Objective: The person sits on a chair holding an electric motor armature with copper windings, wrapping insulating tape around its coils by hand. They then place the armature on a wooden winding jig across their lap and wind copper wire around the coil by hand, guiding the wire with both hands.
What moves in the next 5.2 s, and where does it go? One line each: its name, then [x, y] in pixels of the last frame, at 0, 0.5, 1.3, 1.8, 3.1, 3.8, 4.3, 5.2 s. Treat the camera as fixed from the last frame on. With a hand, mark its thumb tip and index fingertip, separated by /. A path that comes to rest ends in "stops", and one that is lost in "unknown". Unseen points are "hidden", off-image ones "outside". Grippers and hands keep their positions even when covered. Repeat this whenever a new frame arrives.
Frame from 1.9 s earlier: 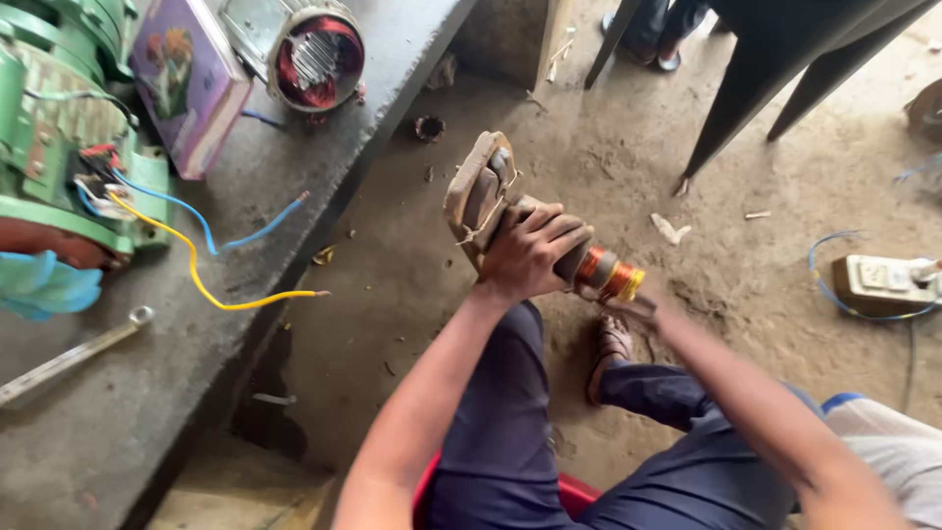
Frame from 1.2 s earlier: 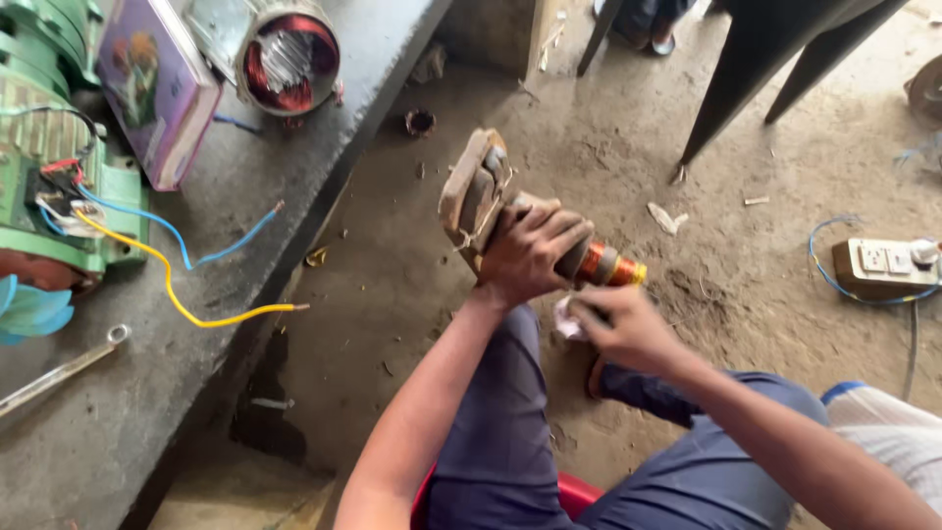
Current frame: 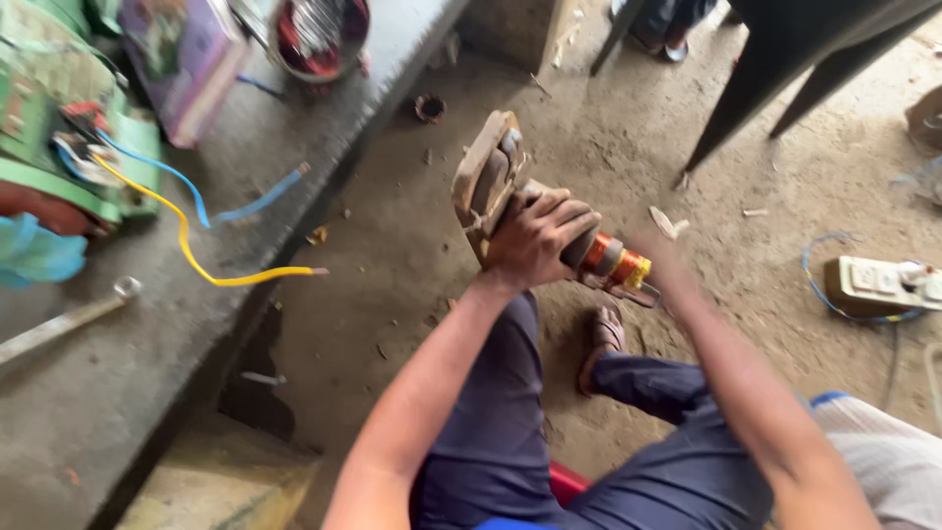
wooden winding jig with copper coils: [539, 219] [534, 220] [560, 227] [556, 232] [547, 234] [539, 228] stops
small white folded pad: hidden hidden [648, 216] [662, 212] [629, 264] [566, 336] [553, 366] [560, 332]
left hand: [579, 264]/[596, 216] [571, 252]/[591, 220] [601, 269]/[617, 229] [596, 275]/[613, 237] [591, 278]/[607, 238] [580, 264]/[600, 226] [581, 261]/[601, 224] [576, 269]/[594, 223]
right hand: [595, 268]/[594, 254] [586, 268]/[583, 253] [638, 245]/[630, 249] [651, 248]/[639, 239] [631, 282]/[621, 270] [585, 332]/[580, 331] [572, 345]/[560, 340] [577, 325]/[574, 323]

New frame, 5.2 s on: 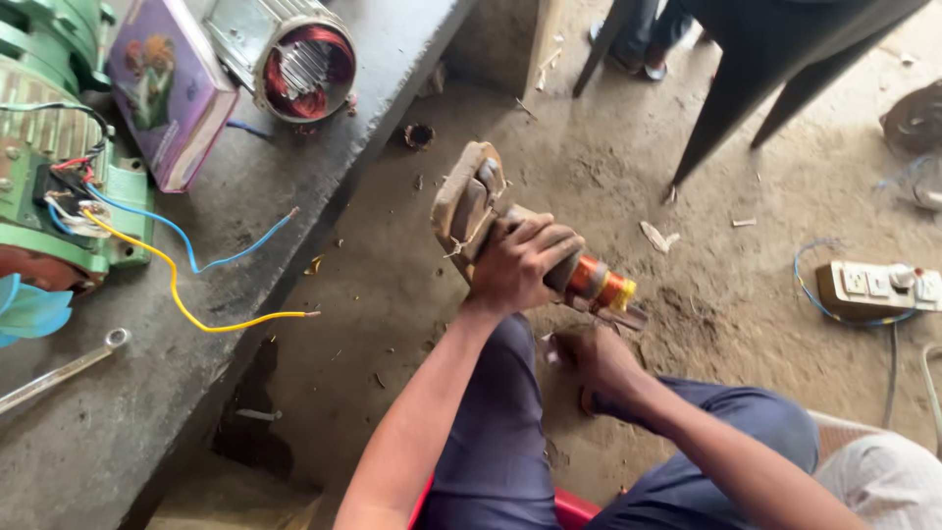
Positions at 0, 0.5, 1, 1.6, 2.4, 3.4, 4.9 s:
small white folded pad: [552, 350] [543, 364] [547, 365] [612, 242] [566, 323] [619, 232] hidden
right hand: [568, 343]/[565, 340] [566, 358]/[552, 348] [580, 359]/[569, 353] [612, 278]/[603, 272] [596, 312]/[587, 313] [606, 279]/[613, 276] [575, 314]/[565, 301]

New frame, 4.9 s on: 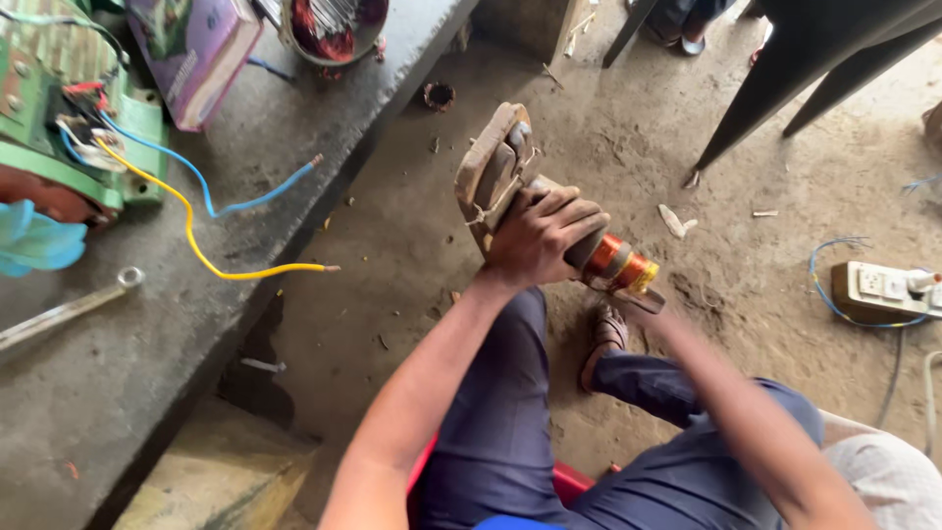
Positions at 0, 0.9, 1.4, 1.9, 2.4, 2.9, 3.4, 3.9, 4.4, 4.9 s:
wooden winding jig with copper coils: [540, 215] [551, 218] [550, 213] [545, 217] [541, 219] [550, 219] [560, 216] [574, 220] stops
small white folded pad: hidden hidden [582, 306] [568, 330] [556, 341] [580, 340] [603, 312] [630, 282] [663, 232] [671, 218]
thin copper wire strand: hidden hidden hidden hidden [568, 310] hidden hidden hidden hidden [652, 234]
left hand: [588, 259]/[604, 214] [593, 263]/[615, 221] [594, 265]/[612, 221] [583, 264]/[609, 219] [584, 265]/[604, 223] [591, 262]/[616, 224] [605, 265]/[619, 222] [622, 252]/[631, 228] [615, 253]/[629, 224] [614, 251]/[629, 223]
right hand: [596, 292]/[588, 279] [610, 275]/[613, 269] [604, 318]/[595, 292] [602, 326]/[597, 315] [583, 335]/[569, 326] [609, 339]/[595, 325] [625, 316]/[614, 304] [649, 293]/[640, 284] [648, 272]/[643, 260] [657, 252]/[653, 238]

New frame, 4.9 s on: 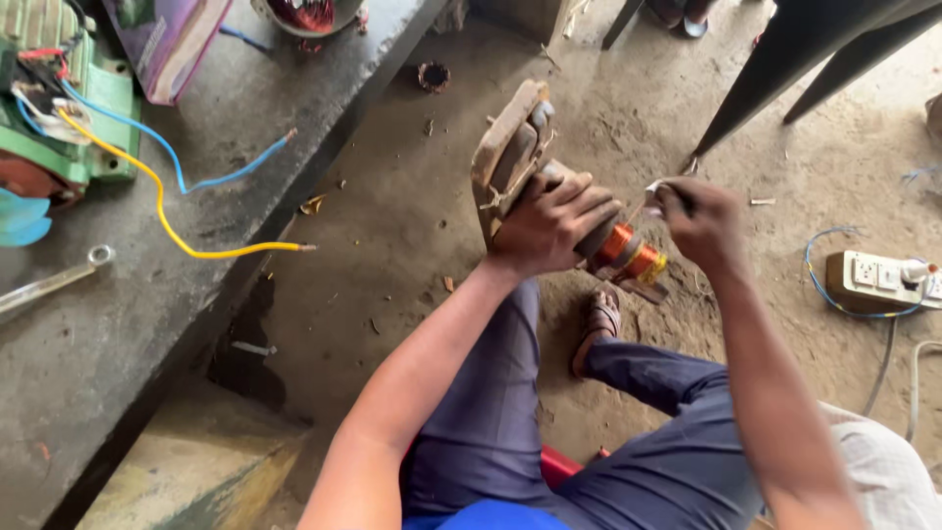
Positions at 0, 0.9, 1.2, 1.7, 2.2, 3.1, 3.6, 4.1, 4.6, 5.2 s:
small white folded pad: [655, 199] [636, 183] [555, 310] [554, 312] [583, 284] [550, 333] [558, 331] [624, 243] [630, 266] [654, 196]
left hand: [597, 232]/[612, 202] [576, 235]/[601, 199] [587, 230]/[603, 198] [585, 235]/[604, 196] [597, 248]/[609, 198] [588, 243]/[607, 199] [592, 238]/[613, 198] [616, 236]/[622, 193] [609, 244]/[622, 204] [601, 238]/[616, 202]
right hand: [640, 233]/[637, 220] [637, 222]/[630, 215] [584, 303]/[576, 300] [587, 324]/[575, 300] [615, 291]/[604, 277] [581, 328]/[572, 320] [576, 344]/[576, 332] [644, 241]/[617, 237] [648, 267]/[640, 267] [649, 230]/[646, 232]

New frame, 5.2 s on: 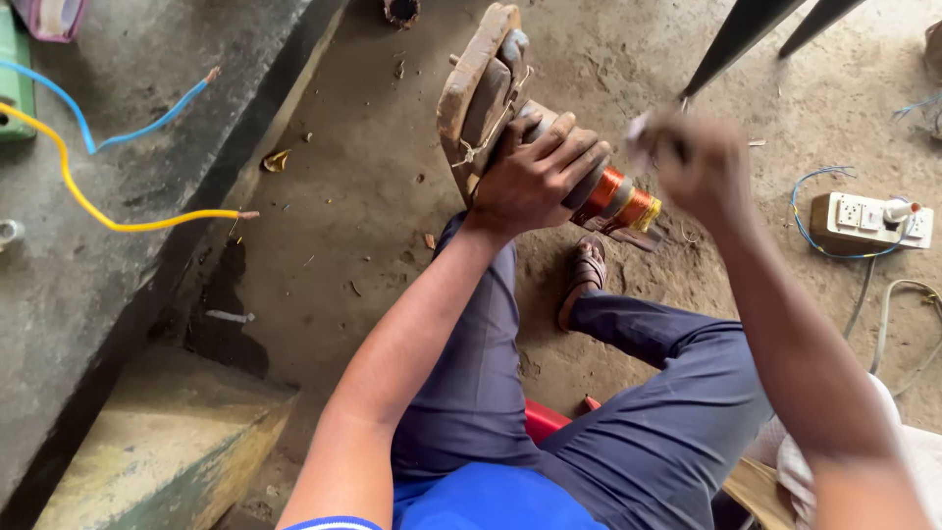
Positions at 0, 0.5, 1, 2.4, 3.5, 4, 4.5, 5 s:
small white folded pad: [640, 135] [612, 198] [549, 314] [641, 106] [625, 138] [565, 256] [533, 293] [524, 296]
left hand: [583, 184]/[600, 143] [581, 188]/[595, 140] [583, 188]/[601, 149] [571, 186]/[588, 140] [575, 168]/[586, 135] [564, 174]/[584, 136] stops
right hand: [634, 175]/[631, 176] [634, 203]/[615, 202] [582, 302]/[573, 296] [643, 118]/[635, 130] [635, 172]/[627, 166] [599, 248]/[584, 246] [566, 292]/[560, 285] [555, 304]/[540, 289]

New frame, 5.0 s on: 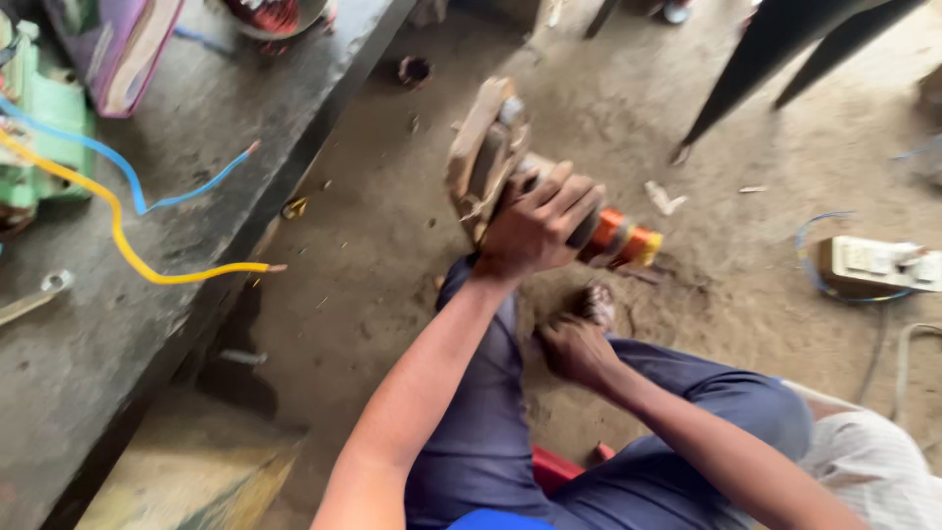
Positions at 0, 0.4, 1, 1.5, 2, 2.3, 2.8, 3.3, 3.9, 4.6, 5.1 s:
small white folded pad: [540, 340] [553, 318] [572, 286] [606, 240] [651, 180] [544, 347] [555, 325] hidden hidden [545, 333] hidden
left hand: [581, 226]/[594, 190] [574, 240]/[595, 196] [588, 236]/[603, 200] [587, 250]/[604, 211] [579, 240]/[593, 204] [585, 233]/[600, 200] [594, 219]/[606, 196] [594, 235]/[600, 193] [592, 214]/[596, 181] [583, 233]/[596, 188] [597, 241]/[602, 196]
right hand: [571, 348]/[556, 333] [608, 227]/[601, 225] [588, 281]/[588, 270] [613, 238]/[606, 237] [651, 204]/[630, 194] [573, 368]/[563, 357] [569, 331]/[557, 312] [577, 297]/[568, 288] [578, 263]/[577, 253] [560, 352]/[553, 332] [584, 256]/[577, 233]

